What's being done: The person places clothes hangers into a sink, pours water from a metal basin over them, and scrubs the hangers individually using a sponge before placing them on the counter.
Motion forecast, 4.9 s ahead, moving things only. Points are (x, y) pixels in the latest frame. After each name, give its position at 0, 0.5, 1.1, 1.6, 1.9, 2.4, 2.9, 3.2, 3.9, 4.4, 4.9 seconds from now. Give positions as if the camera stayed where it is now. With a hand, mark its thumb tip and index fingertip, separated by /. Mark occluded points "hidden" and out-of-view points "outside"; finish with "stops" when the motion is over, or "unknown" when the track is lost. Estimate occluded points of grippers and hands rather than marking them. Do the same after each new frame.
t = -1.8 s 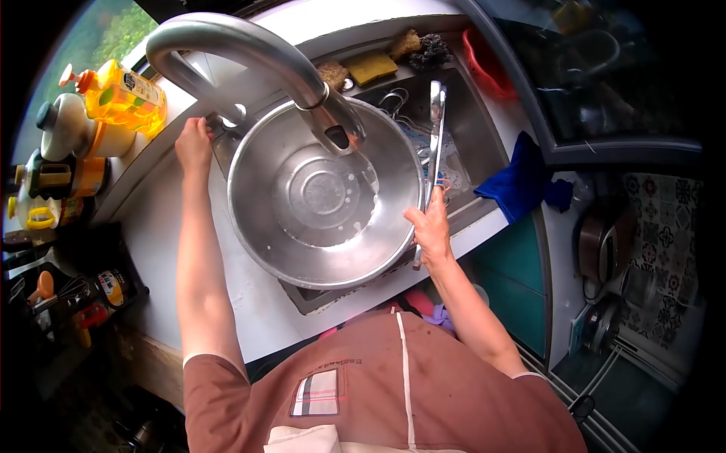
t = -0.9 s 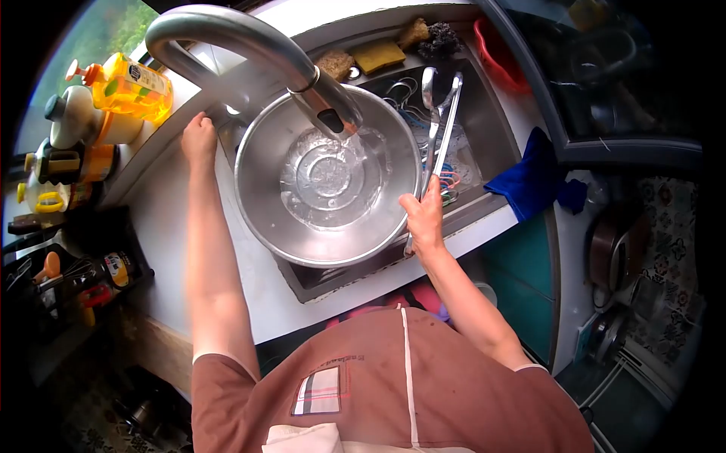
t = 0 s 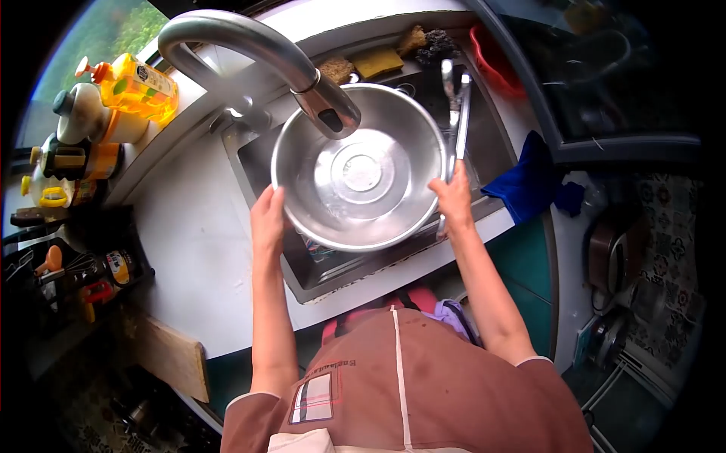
stainless steel basin: (360, 169) (367, 188) (381, 175) (406, 166) (424, 155) (423, 168) (416, 185) (408, 187) (389, 166) (218, 259) (188, 270)
silver metal hanger: (456, 138) (453, 151) (470, 135) (507, 132) (503, 124) (512, 155) (477, 179) (466, 186) (417, 169) (230, 138) (194, 208)
left hand: (280, 187)/(289, 184) (287, 211)/(300, 210) (301, 192)/(313, 199) (336, 185)/(333, 172) (372, 162)/(378, 154) (385, 152)/(386, 143) (384, 157)/(385, 147) (379, 160)/(380, 149) (350, 186)/(345, 173) (205, 306)/(203, 300) (191, 322)/(193, 321)
right hand: (433, 182)/(438, 165) (435, 200)/(439, 179) (453, 175)/(458, 163) (468, 198)/(476, 181) (464, 203)/(478, 212) (465, 239)/(476, 248) (457, 261)/(463, 273) (449, 266)/(452, 281) (426, 281)/(420, 254) (245, 257)/(234, 227) (222, 280)/(213, 271)

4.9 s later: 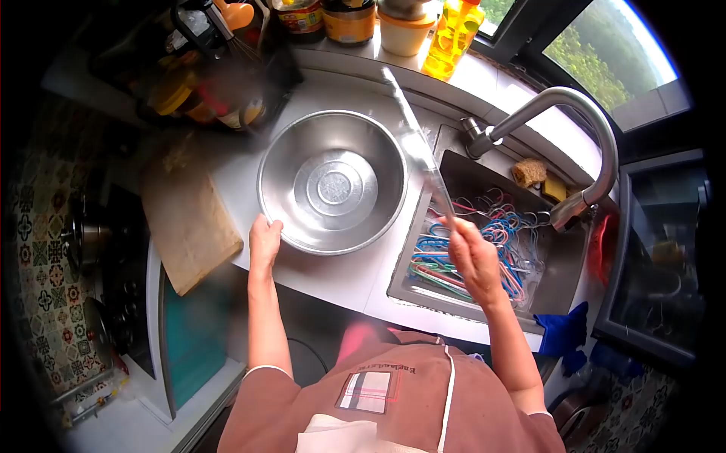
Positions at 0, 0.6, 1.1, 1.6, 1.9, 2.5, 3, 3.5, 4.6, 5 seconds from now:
silver metal hanger: (423, 156) (334, 174) (333, 184) (345, 186) stops
green clothes hanger: (450, 284) (450, 284) (450, 284) (450, 284) (450, 284) (456, 285) (473, 290) (486, 284) (490, 300) (489, 288)
left hand: (277, 221)/(276, 222) (279, 234)/(280, 235) (293, 219)/(291, 207) (484, 266)/(484, 262) (481, 270)/(477, 265) (485, 275)/(482, 271) (507, 264)/(500, 265) (521, 275)/(516, 275) (531, 287)/(523, 298) (533, 287)/(525, 298)
right hand: (451, 236)/(444, 221) (361, 218)/(355, 207) (468, 369)/(483, 357) (581, 382)/(597, 382) (560, 298)/(562, 290) (493, 289)/(493, 278) (517, 282)/(515, 278) (535, 285)/(530, 285) (535, 298)/(536, 291) (532, 289)/(536, 291)

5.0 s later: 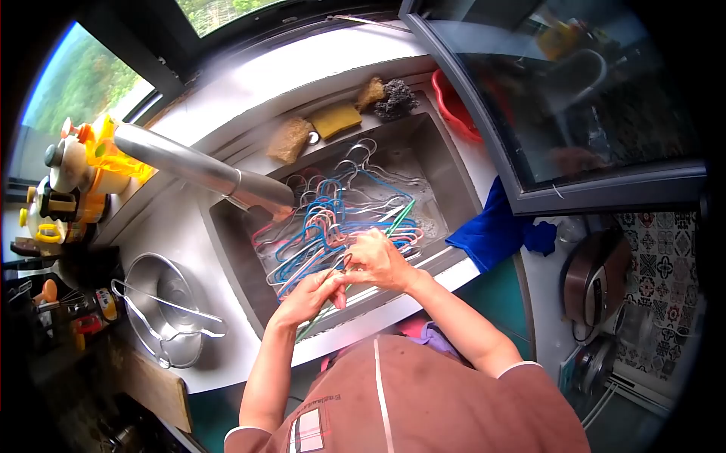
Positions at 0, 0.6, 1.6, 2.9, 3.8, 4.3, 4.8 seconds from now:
green clothes hanger: (354, 272) (366, 264) (290, 284) (296, 266) (305, 267) (316, 253) (307, 251)
brown loofah sponge: (289, 139) (289, 139) (288, 137) (419, 205) (338, 239) (329, 272) (336, 268)
left hand: (341, 277)/(343, 293) (333, 285)/(341, 286) (281, 339)/(292, 345) (316, 307)/(322, 313) (301, 290)/(311, 301) (324, 288)/(317, 295) (328, 297)/(320, 297)
right hand: (340, 280)/(356, 270) (360, 244)/(372, 242) (291, 157)/(285, 137) (419, 208)/(414, 195) (345, 250)/(335, 216) (329, 287)/(327, 268) (332, 279)/(334, 250)

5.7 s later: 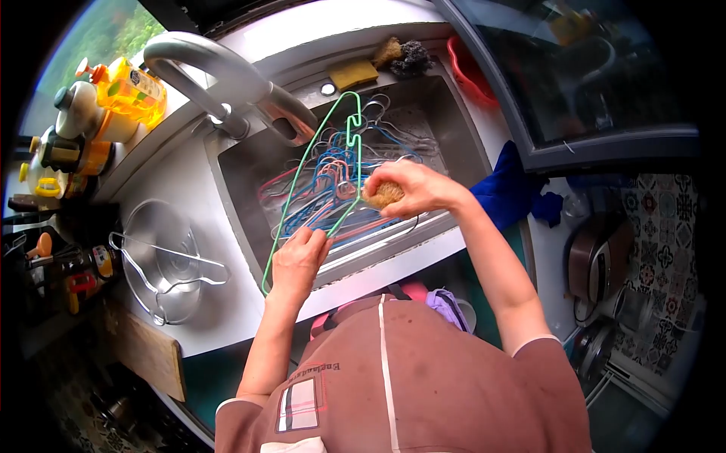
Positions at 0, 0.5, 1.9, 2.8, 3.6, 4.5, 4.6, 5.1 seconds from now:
green clothes hanger: (321, 193) (311, 203) (321, 199) (323, 213) (320, 221) (323, 233) (327, 230) (324, 237)
brown loofah sponge: (385, 194) (390, 199) (366, 204) (385, 159) hidden (398, 167) (385, 168) (409, 177)
left hand: (328, 242)/(318, 245) (324, 250)/(313, 254) (312, 257)/(297, 263) (268, 247)/(281, 267) (267, 246)/(272, 270) (268, 271)/(267, 302) (281, 277)/(277, 308) (276, 286)/(277, 314)
right hand: (389, 212)/(377, 191) (395, 212)/(383, 200) (363, 211)/(356, 207) (384, 162)/(379, 138) (351, 183)/(344, 152) (382, 153)/(381, 131) (366, 165)/(369, 152) (385, 154)/(384, 160)

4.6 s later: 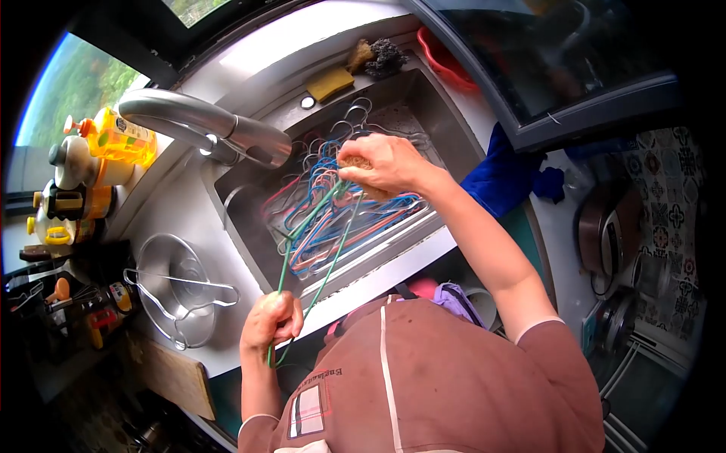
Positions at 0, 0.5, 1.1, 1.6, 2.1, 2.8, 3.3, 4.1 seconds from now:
green clothes hanger: (316, 243) (316, 250) (310, 227) (294, 231) (272, 207) (298, 167) (294, 180) (314, 230)
brown loofah sponge: (365, 174) (394, 178) (346, 220) (331, 184) (316, 256) (336, 236) (389, 226) (428, 242)
left hand: (278, 294)/(279, 322) (275, 302)/(281, 328) (289, 282)/(302, 305) (265, 267)/(276, 289) (256, 216)/(286, 221) (292, 191)/(308, 200) (291, 177)/(308, 182) (253, 245)/(241, 249)
right hand: (345, 175)/(348, 161) (366, 160)/(368, 165) (341, 193)/(326, 199) (329, 154)/(319, 163) (299, 230)/(295, 238) (332, 240)/(332, 221) (383, 222)/(380, 200) (404, 238)/(396, 234)

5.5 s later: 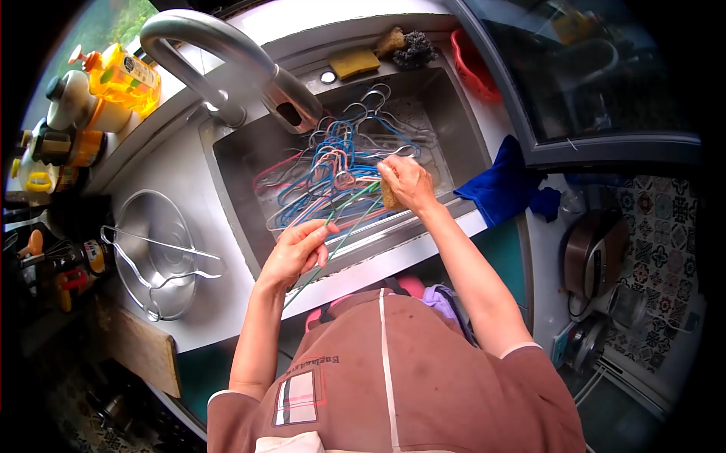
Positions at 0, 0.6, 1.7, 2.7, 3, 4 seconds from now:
stainless steel basin: (155, 255) (155, 255) (155, 255) (153, 281) (156, 287) (147, 285)
silver metal hanger: (159, 260) (159, 260) (159, 260) (150, 285) (151, 288) (139, 284)
green clothes hanger: (340, 226) (341, 243) (265, 220) (231, 233) (205, 237) (210, 223)
brown loofah sponge: (391, 193) (426, 203) (314, 243) (276, 252) (239, 241) (435, 213)
left hand: (326, 227)/(337, 233) (298, 258)/(313, 260) (240, 251)/(253, 236) (160, 331)/(163, 328) (146, 340)/(152, 334) (304, 194)/(300, 189)
right hand: (381, 167)/(385, 167) (416, 178)/(417, 176) (288, 222)/(285, 221) (247, 239)/(249, 240) (211, 232)/(214, 234) (435, 186)/(428, 188)

